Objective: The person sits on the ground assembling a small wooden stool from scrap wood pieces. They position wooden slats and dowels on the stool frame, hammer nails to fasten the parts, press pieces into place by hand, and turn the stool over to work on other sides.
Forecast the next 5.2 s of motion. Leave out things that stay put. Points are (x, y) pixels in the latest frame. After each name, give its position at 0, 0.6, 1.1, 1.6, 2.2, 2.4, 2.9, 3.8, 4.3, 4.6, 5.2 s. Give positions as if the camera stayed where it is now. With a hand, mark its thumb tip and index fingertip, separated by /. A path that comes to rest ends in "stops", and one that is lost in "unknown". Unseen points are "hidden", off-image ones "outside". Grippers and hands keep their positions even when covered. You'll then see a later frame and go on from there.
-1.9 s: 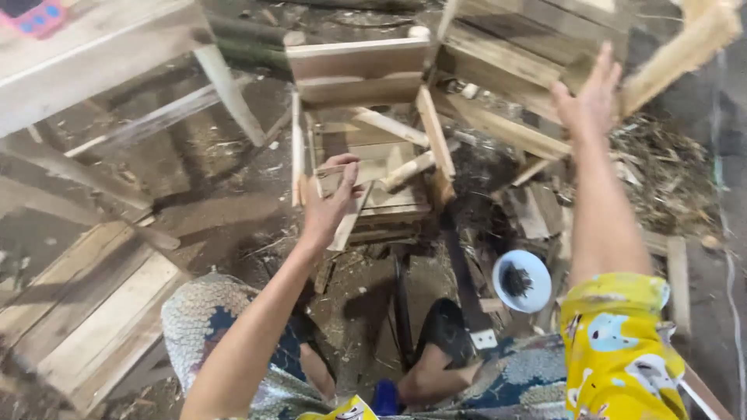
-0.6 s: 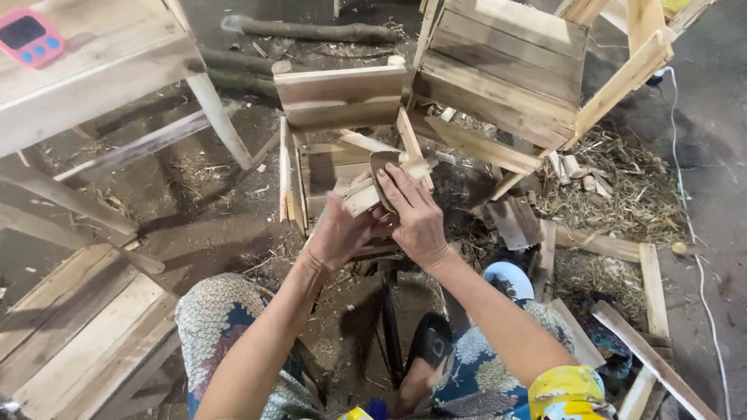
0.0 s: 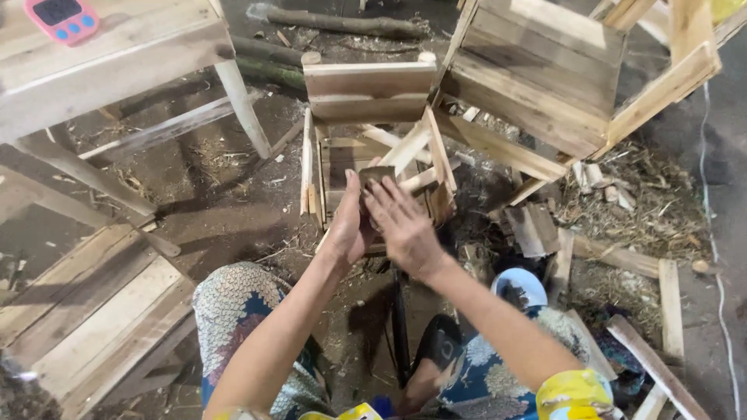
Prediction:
narrow pale wooden slat: (397, 159) (388, 161) (381, 177) (391, 172) (386, 214) (392, 206) (406, 193) (396, 197) (402, 186) (409, 199) (381, 258)
brown sandpaper piece: (377, 182) (367, 184) (407, 159) (367, 191) (388, 192) (408, 181) (382, 197) (421, 173) (448, 161) (454, 157) (405, 182)
left hand: (344, 169)/(378, 158) (338, 176)/(364, 165) (331, 183)/(361, 171) (335, 193)/(354, 187) (392, 223)/(397, 206) (392, 217)/(397, 196) (383, 220)/(392, 223) (388, 217)/(393, 200) (384, 213)/(394, 193) (408, 228)/(411, 200) (401, 214)/(395, 199)
right hand: (382, 212)/(363, 192) (376, 209)/(365, 189) (414, 187)/(399, 168) (378, 221)/(359, 204) (388, 204)/(377, 189) (399, 194)/(390, 179) (390, 219)/(367, 200) (412, 189)/(401, 166) (457, 153)/(448, 148) (445, 161)/(451, 155) (392, 189)/(392, 191)

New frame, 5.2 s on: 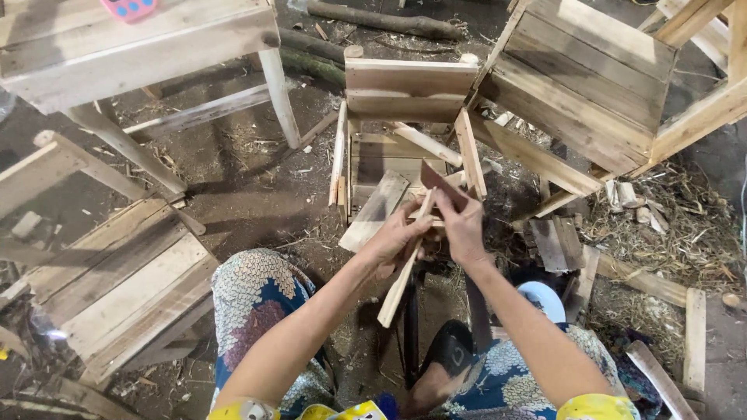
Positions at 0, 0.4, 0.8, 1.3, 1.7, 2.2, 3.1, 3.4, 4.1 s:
narrow pale wooden slat: (407, 259) (390, 266) (394, 264) (387, 261) (383, 212) (391, 193) (395, 228) (395, 239) (370, 294)
brown sandpaper piece: (441, 187) (425, 184) (433, 177) (440, 175) (452, 192) (396, 216) (450, 199) (481, 179) (425, 210)
left hand: (434, 218)/(427, 202) (408, 207)/(410, 191) (420, 208)/(425, 191) (412, 212)/(415, 204) (357, 155)/(386, 163) (375, 163)/(411, 158) (398, 178)/(404, 167) (407, 177)/(427, 171) (417, 211)/(427, 205)
right hand: (428, 192)/(427, 194) (432, 206)/(410, 186) (433, 202)/(415, 184) (423, 207)/(407, 187) (457, 200)/(451, 175) (389, 242)/(383, 218) (459, 207)/(451, 190) (485, 189)/(475, 161) (418, 208)/(424, 206)

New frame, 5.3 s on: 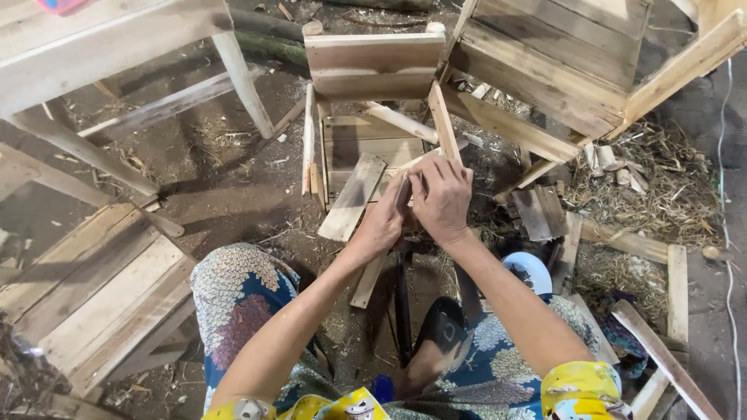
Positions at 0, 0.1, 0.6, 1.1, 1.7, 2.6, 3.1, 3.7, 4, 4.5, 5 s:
narrow pale wooden slat: (372, 273) (373, 273) (376, 275) (376, 277) (384, 271) (382, 280) (385, 274) (401, 236) (393, 243) (382, 259) (340, 211)
brown sandpaper piece: (405, 192) (403, 194) (404, 194) (412, 188) (413, 190) (414, 194) (414, 192) (436, 179) (431, 179) (402, 182) (378, 162)
left hand: (399, 213)/(412, 166) (402, 210)/(413, 163) (399, 211)/(409, 165) (402, 213)/(412, 167) (404, 212)/(413, 167) (409, 217)/(421, 169) (407, 214)/(415, 167) (413, 188)/(410, 161) (412, 189)/(399, 158) (407, 193)/(406, 179) (339, 147)/(340, 137)
right hand: (410, 174)/(414, 172) (408, 179)/(410, 179) (409, 177)/(412, 176) (417, 173)/(418, 173) (415, 174)/(420, 173) (417, 172)/(421, 176) (413, 173)/(418, 177) (424, 170)/(424, 174) (430, 167)/(428, 168) (409, 172)/(409, 173) (384, 161)/(388, 156)

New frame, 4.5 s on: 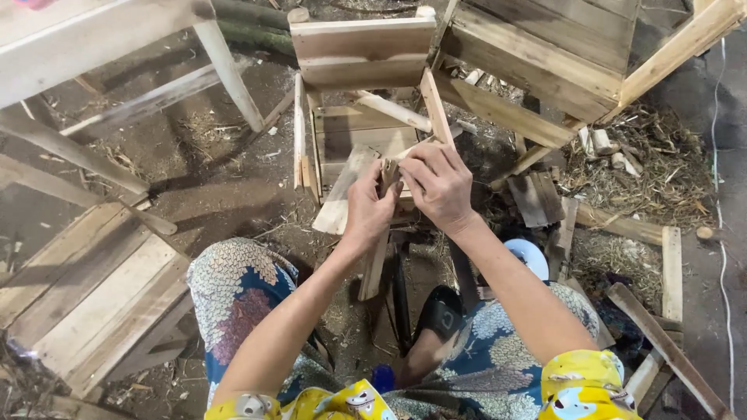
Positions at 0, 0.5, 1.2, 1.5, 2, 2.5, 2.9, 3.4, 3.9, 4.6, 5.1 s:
narrow pale wooden slat: (376, 251) (331, 204) (334, 213) (327, 219) (348, 216) (333, 223) (338, 221) (338, 218) (356, 222) (382, 231) (380, 239)
brown sandpaper piece: (393, 173) (371, 154) (398, 144) stops
black claw hammer: (400, 301) (400, 301) (400, 301) (400, 301) (400, 301) (415, 239) (415, 239) (456, 219) (599, 82) (587, 104) (508, 99)
left hand: (399, 184)/(397, 170) (328, 139)/(329, 128) (340, 147)/(345, 145) (340, 149)/(344, 147) (351, 143)/(352, 144) (329, 142)/(330, 145) (331, 144)/(333, 144) (325, 136)/(323, 136) (355, 139)/(350, 145) (404, 176)/(405, 167) (404, 191)/(416, 173)
right hand: (400, 163)/(400, 163) (376, 153)/(380, 147) (426, 146)/(417, 134) (459, 221)/(454, 211) (412, 293)/(397, 283) (394, 253)/(399, 238) (392, 253)/(400, 251) (432, 221)/(431, 229) (536, 125)/(525, 120) (492, 143)/(495, 163) (442, 149)/(451, 171)

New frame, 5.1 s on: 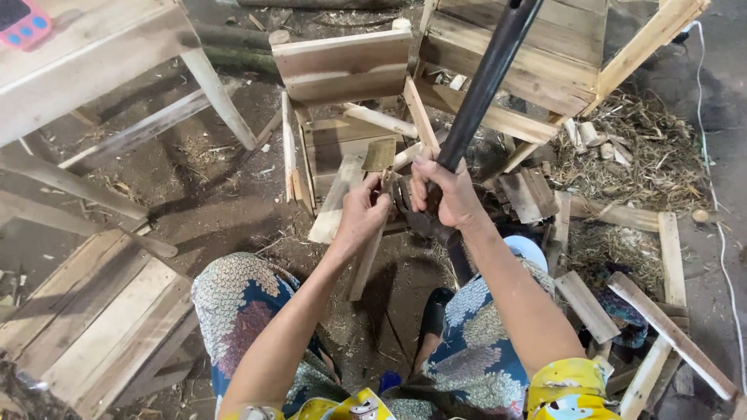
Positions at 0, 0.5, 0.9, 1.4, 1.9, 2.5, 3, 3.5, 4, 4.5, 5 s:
narrow pale wooden slat: (369, 249) (377, 256) (357, 260) (362, 259) (366, 255) (365, 258) (341, 270) (347, 258) (342, 203) (324, 267) (335, 265)
black claw hammer: (473, 107) (515, 127) (456, 120) (490, 130) (476, 147) (458, 154) (463, 149) (475, 132) (471, 126) (458, 130) (457, 129)
left hand: (388, 200)/(398, 182) (401, 205)/(404, 185) (382, 198)/(383, 175) (391, 201)/(393, 180) (388, 195)/(382, 178) (388, 195)/(384, 179) (386, 195)/(379, 170) (387, 191)/(385, 175) (381, 193)/(390, 169) (383, 182)/(388, 178) (386, 181)/(382, 185)
right hand: (419, 158)/(430, 178) (427, 152)/(430, 175) (418, 162)/(429, 181) (427, 155)/(432, 177) (420, 160)/(423, 180) (417, 163)/(419, 183) (419, 160)/(423, 178) (459, 134)/(460, 157) (456, 132)/(453, 152) (451, 133)/(448, 155) (447, 130)/(443, 151)

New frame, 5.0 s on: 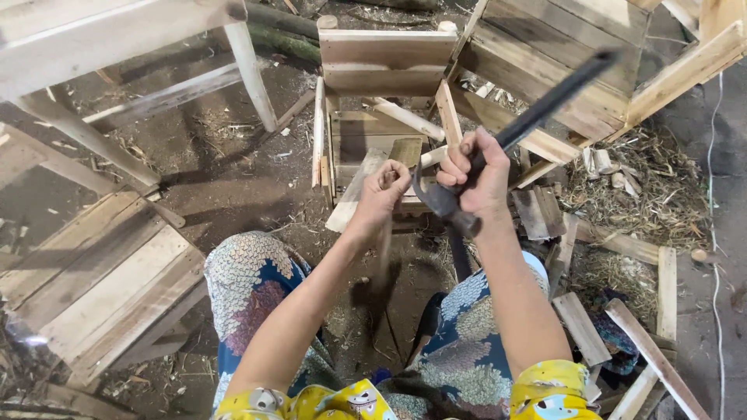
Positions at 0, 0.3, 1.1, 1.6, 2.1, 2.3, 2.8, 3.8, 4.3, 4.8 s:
narrow pale wooden slat: (384, 245) (369, 220) (461, 243) (440, 240) (398, 265) (388, 253) (374, 205) (374, 205) (374, 205) hidden
brown sandpaper piece: (406, 150) (406, 150) (406, 150) (406, 150) (406, 150) (406, 150) (406, 150) (367, 158) stops
black claw hammer: (525, 126) (485, 134) (588, 177) (568, 266) (580, 185) (576, 166) (580, 147) (559, 110) (609, 47) (572, 35)
left hand: (413, 175)/(408, 179) (387, 153)/(384, 157) (403, 162)/(420, 166) (370, 158)/(396, 173) (383, 199)/(383, 208) (375, 183)/(378, 192) (419, 162)/(407, 126) (362, 150)/(356, 150) (358, 159)/(345, 143) (361, 156)/(351, 139)
right hand: (483, 133)/(475, 153) (457, 146)/(447, 159) (545, 210)/(549, 209) (546, 271)/(543, 282) (535, 206)/(542, 219) (525, 192)/(530, 206) (527, 169)/(527, 184) (551, 127)/(537, 143) (603, 52)/(609, 48) (582, 49)/(578, 50)

